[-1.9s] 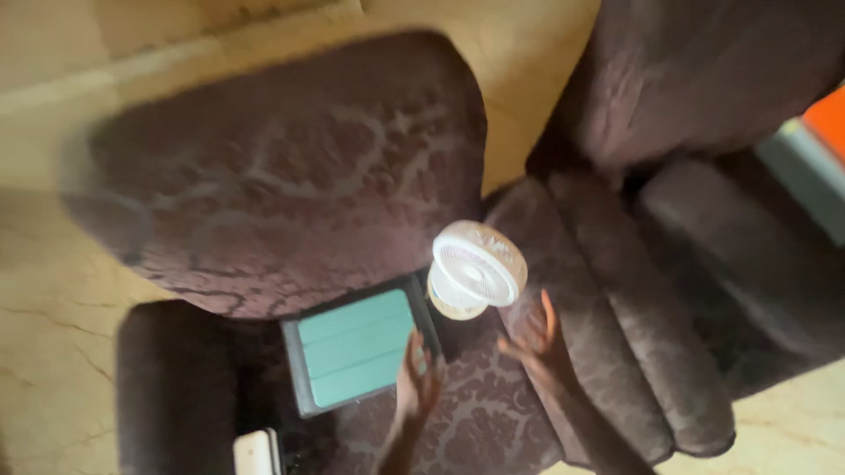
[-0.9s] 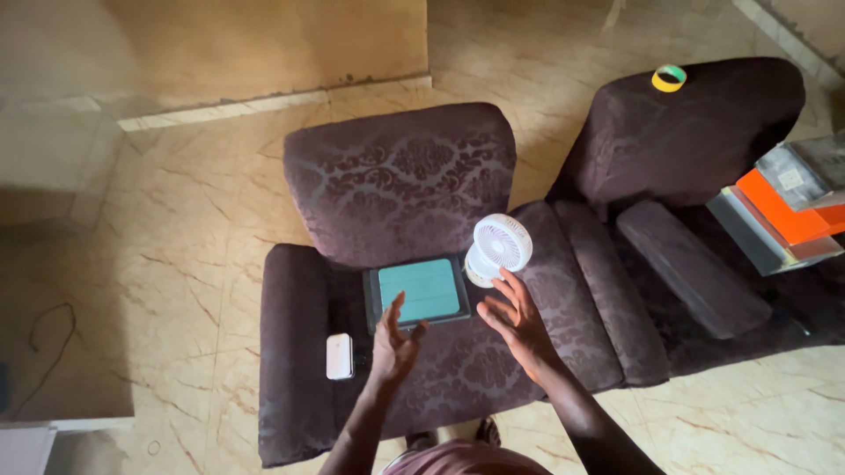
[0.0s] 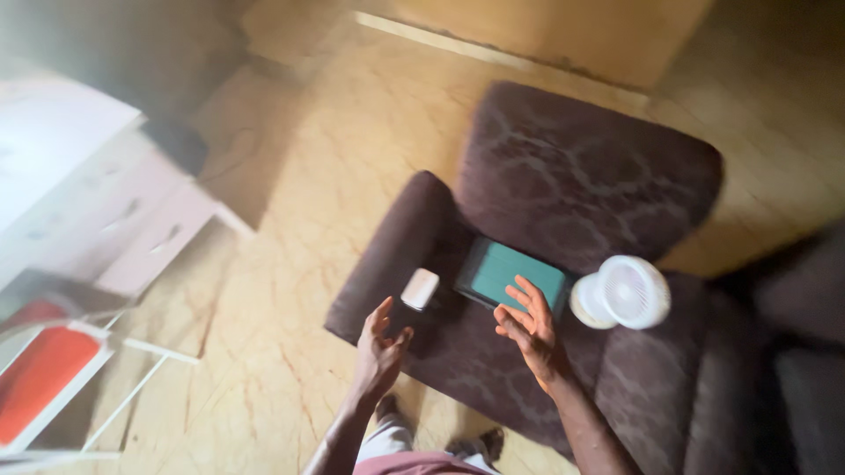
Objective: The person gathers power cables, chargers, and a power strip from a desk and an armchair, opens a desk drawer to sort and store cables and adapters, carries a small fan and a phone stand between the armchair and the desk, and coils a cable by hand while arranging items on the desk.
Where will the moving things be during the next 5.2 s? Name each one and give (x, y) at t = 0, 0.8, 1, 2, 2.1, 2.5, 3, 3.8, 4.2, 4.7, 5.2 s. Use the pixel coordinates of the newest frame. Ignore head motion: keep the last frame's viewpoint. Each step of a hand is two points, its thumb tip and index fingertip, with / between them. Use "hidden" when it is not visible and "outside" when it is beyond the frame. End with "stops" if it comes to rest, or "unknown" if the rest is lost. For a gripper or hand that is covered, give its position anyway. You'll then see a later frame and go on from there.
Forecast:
black power bank with orange strap: hidden outside outside outside outside outside outside outside outside outside (8, 68)
left hand: (410, 329)/(389, 297) (92, 383)/(65, 367) (46, 396)/(11, 385) outside outside outside outside (63, 180)/(65, 181) (36, 180)/(40, 181) outside outside
right hand: (502, 312)/(519, 278) (177, 324)/(205, 281) (132, 312)/(157, 271) outside/(7, 148) outside outside outside outside outside outside outside

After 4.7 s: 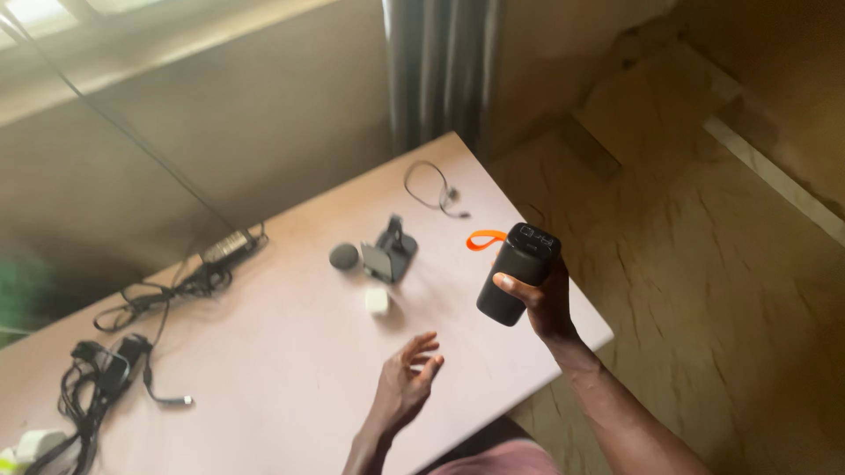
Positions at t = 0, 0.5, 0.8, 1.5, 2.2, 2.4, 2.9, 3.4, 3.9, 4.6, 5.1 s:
black power bank with orange strap: (518, 273) (569, 339) (618, 387) (647, 449) outside outside outside outside (541, 416) (500, 387) (505, 386)
pale pink desk drawer: (462, 392) (462, 392) (462, 392) (462, 392) (473, 369) (471, 386) (505, 440) (517, 458) outside stops
left hand: (439, 360)/(434, 336) (467, 397)/(455, 368) (471, 427)/(449, 395) (508, 422)/(497, 417) (482, 378)/(484, 377) (488, 408)/(489, 402) outside outside outside outside outside
right hand: (500, 279)/(508, 253) (545, 352)/(567, 314) (595, 405)/(616, 364) (618, 463)/(639, 427) outside/(633, 463) outside/(634, 464) outside/(631, 471) outside (538, 405)/(536, 407) (506, 365)/(519, 352) (516, 380)/(539, 366)

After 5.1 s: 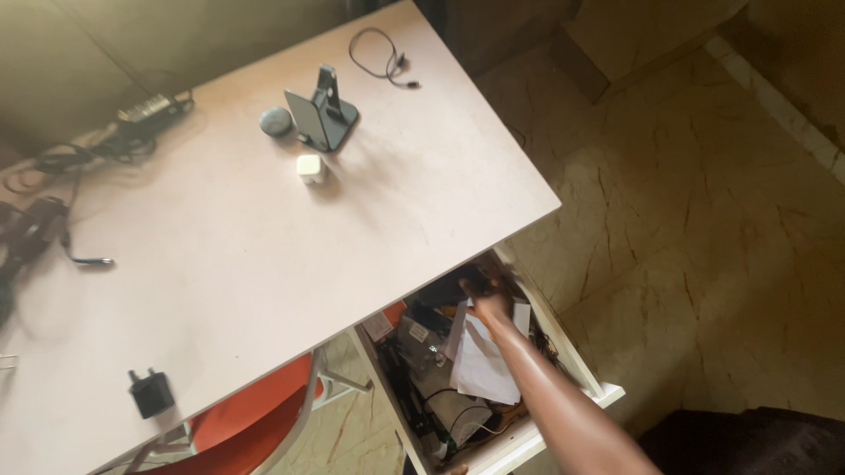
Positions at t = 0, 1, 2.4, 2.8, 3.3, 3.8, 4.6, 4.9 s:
pale pink desk drawer: (473, 380) (470, 375) (433, 289) (419, 285) (407, 287) (393, 290) stops
left hand: (446, 446)/(442, 427) outside (403, 328)/(415, 326) (381, 303)/(387, 300) (391, 321)/(383, 329) (374, 376)/(337, 351) (374, 424)/(314, 393) (350, 417)/(284, 385)
right hand: (461, 282)/(490, 274) (598, 413)/(600, 403) (479, 278)/(475, 279) (458, 249)/(451, 253) (473, 264)/(473, 243) (487, 322)/(487, 285) (488, 392)/(481, 362) (463, 372)/(457, 347)

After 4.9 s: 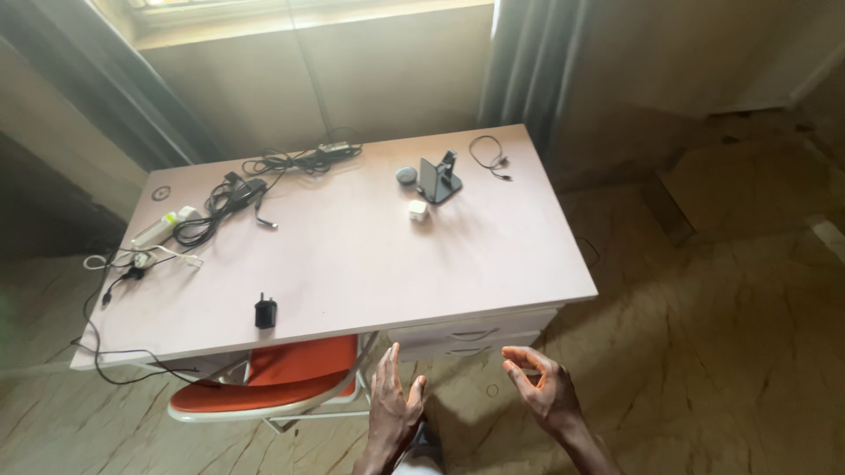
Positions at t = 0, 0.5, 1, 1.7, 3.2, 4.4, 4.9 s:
black laptop charger with label and bundled cable: (312, 158) (312, 158) (312, 158) (312, 158) (297, 121) (404, 196) (488, 301)
left hand: (422, 380)/(392, 343) (399, 301)/(370, 274) (354, 232)/(332, 208) (290, 169)/(274, 130) (291, 102)/(295, 117) (411, 185)/(399, 198) (494, 306)/(474, 301)
right hand: (508, 363)/(507, 350) (468, 270)/(468, 261) (419, 207)/(420, 203) (386, 196)/(385, 194) (393, 211)/(395, 212) (447, 258)/(450, 256) (513, 386)/(524, 389)

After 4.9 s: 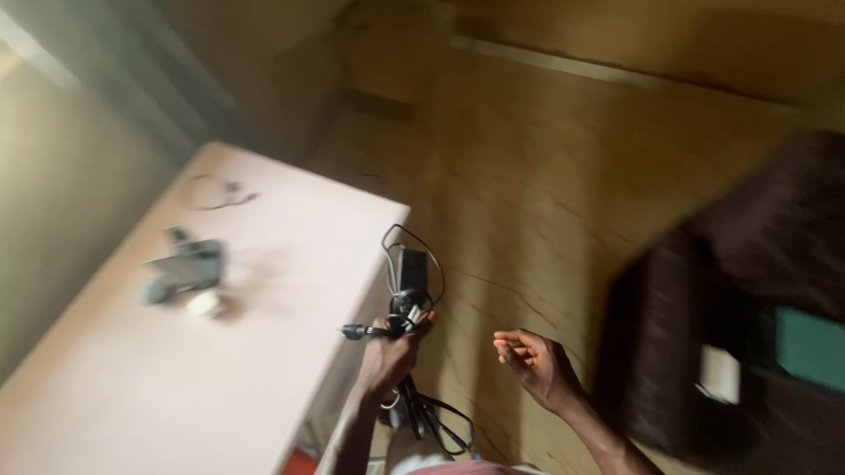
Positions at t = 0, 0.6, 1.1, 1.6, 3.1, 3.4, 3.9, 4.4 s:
black laptop charger with label and bundled cable: (407, 310) (719, 466) outside outside outside outside outside outside
left hand: (428, 315)/(411, 329) outside outside outside outside outside outside/(819, 474) outside
right hand: (499, 347)/(499, 336) outside outside outside outside outside outside outside

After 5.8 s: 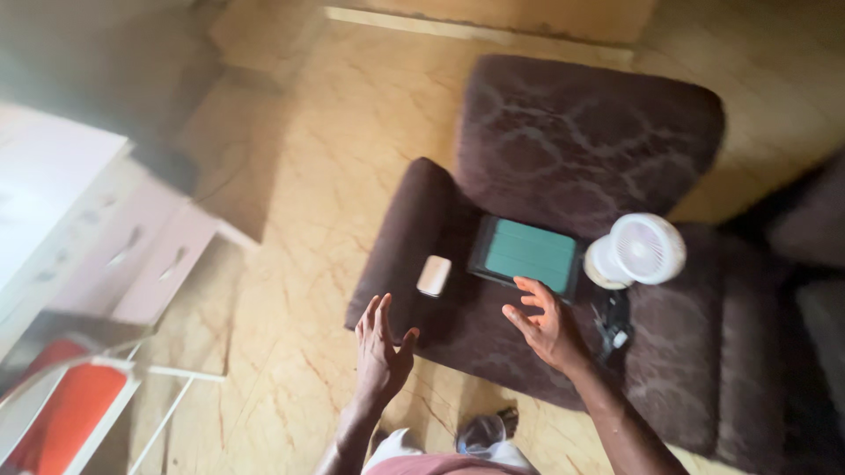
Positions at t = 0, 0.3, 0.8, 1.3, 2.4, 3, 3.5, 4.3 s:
left hand: (414, 332)/(385, 295) (326, 371)/(289, 345) (113, 474)/(55, 472) outside outside outside outside outside
right hand: (506, 309)/(519, 278) (405, 321)/(412, 293) (200, 397)/(206, 362) outside outside outside outside outside

